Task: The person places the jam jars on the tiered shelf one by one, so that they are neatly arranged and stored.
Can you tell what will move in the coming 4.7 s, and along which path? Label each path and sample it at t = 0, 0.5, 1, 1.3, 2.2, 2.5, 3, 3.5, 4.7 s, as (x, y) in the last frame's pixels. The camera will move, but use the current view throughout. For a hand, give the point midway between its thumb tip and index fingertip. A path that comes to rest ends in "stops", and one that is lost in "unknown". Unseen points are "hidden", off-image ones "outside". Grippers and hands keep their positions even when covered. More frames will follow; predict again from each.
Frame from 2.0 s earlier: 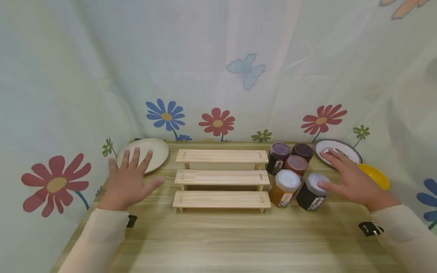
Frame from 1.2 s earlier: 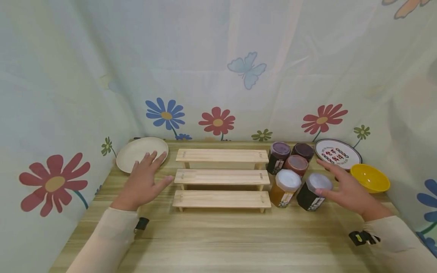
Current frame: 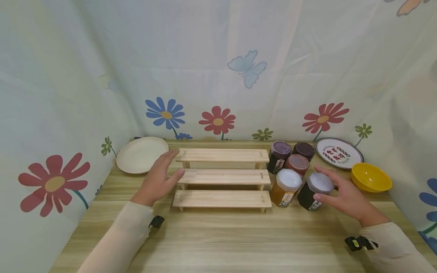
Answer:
left hand: (178, 159) (178, 154) (177, 151) (180, 151) stops

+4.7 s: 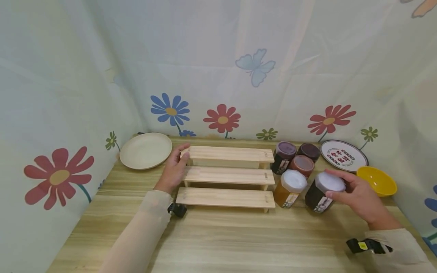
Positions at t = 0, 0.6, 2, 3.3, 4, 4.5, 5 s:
dark jam jar with white lid: (324, 193) (334, 174) (279, 150) (275, 148) (271, 146) stops
right hand: (319, 179) (330, 159) (274, 135) (270, 133) (266, 132) stops

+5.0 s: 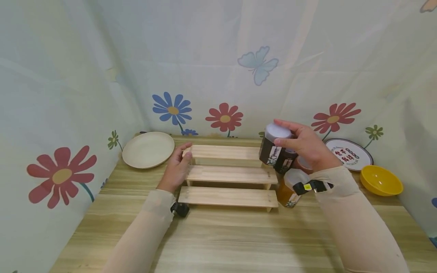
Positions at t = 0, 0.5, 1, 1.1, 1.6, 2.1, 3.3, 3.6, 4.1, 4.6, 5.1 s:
dark jam jar with white lid: (274, 146) (271, 144) (269, 143) (267, 143) (263, 143) (260, 142) (253, 141) (251, 141) (247, 141) (245, 141) (242, 140)
right hand: (269, 131) (265, 130) (263, 130) (261, 130) (257, 129) (254, 129) (247, 129) (245, 129) (241, 129) (238, 128) (235, 128)

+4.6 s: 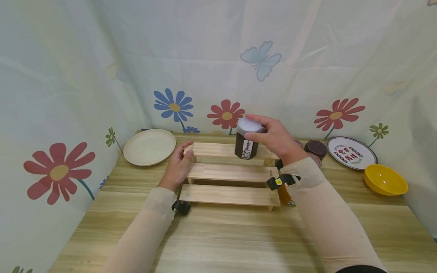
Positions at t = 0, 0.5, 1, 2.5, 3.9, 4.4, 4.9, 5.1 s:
dark jam jar with white lid: (248, 139) (245, 138) (242, 138) (234, 137) (228, 137) stops
right hand: (241, 126) (238, 126) (235, 126) (227, 125) (220, 124) stops

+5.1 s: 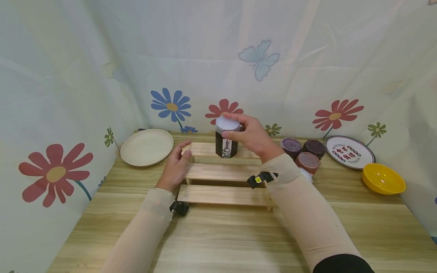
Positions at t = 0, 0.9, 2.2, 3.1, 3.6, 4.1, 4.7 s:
dark jam jar with white lid: (227, 137) (223, 137) (217, 138) (213, 137) (211, 138) (208, 138) (204, 136)
right hand: (219, 125) (214, 126) (208, 126) (203, 125) (202, 126) (199, 125) (196, 124)

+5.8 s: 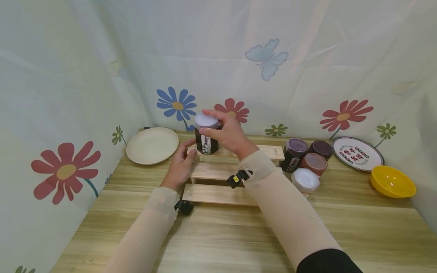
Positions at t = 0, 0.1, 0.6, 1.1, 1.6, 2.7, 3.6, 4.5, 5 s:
right hand: (198, 121) (198, 121) (205, 120) (235, 133) (265, 148) (292, 164) (295, 177) stops

